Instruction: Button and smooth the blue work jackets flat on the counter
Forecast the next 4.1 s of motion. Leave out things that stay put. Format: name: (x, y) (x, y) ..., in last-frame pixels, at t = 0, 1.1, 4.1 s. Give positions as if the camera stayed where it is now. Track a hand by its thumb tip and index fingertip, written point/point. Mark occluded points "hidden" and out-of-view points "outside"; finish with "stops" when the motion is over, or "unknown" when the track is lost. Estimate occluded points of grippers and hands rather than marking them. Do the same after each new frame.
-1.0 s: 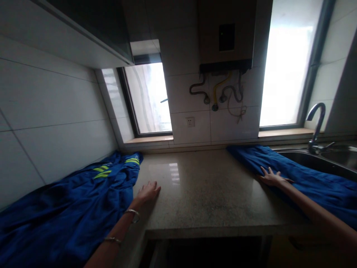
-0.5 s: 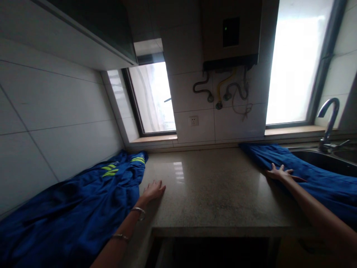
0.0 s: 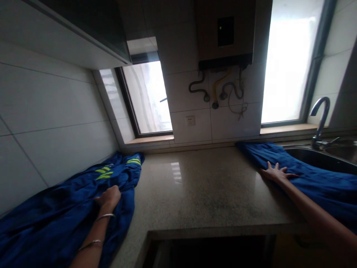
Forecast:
blue work jacket with yellow stripes: hidden (184, 207) (222, 204)
right hand: (260, 167)/(269, 162) (235, 183)/(234, 174) unknown

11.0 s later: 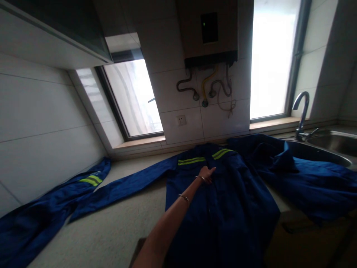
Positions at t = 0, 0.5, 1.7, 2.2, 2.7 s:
left hand: (215, 170)/(213, 177) (209, 172)/(208, 173) (197, 175)/(198, 173) (194, 173)/(196, 173) (211, 184)/(208, 175)

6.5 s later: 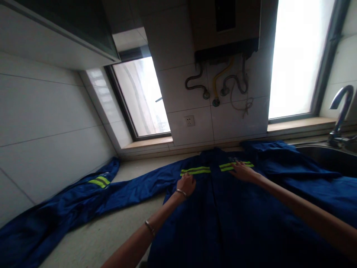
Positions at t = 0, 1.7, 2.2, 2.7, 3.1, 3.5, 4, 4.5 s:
blue work jacket with yellow stripes: (220, 210) (226, 221) (229, 227) (226, 220) (223, 213) (223, 208) stops
left hand: (195, 180)/(193, 181) outside outside (216, 260)/outside (196, 183)/(194, 175) (197, 177)/(196, 170) (148, 179)/(136, 180) (134, 181)/(132, 177)
right hand: (231, 171)/(232, 164) (212, 174)/(212, 175) unknown

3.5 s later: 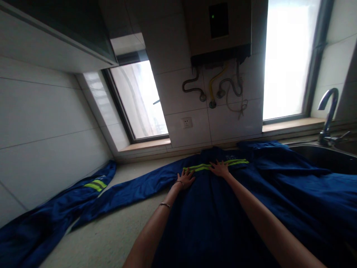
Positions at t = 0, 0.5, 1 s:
left hand: (195, 177)/(194, 171) (145, 181)/(134, 183) (131, 183)/(130, 179)

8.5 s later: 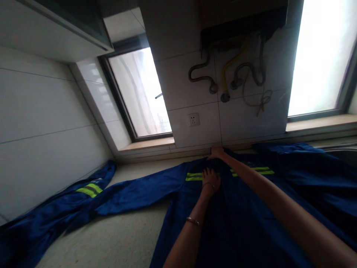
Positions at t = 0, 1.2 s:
left hand: (219, 177)/(213, 170) (206, 164)/(203, 156)
right hand: (208, 156)/(212, 148) (237, 150)/(231, 150)

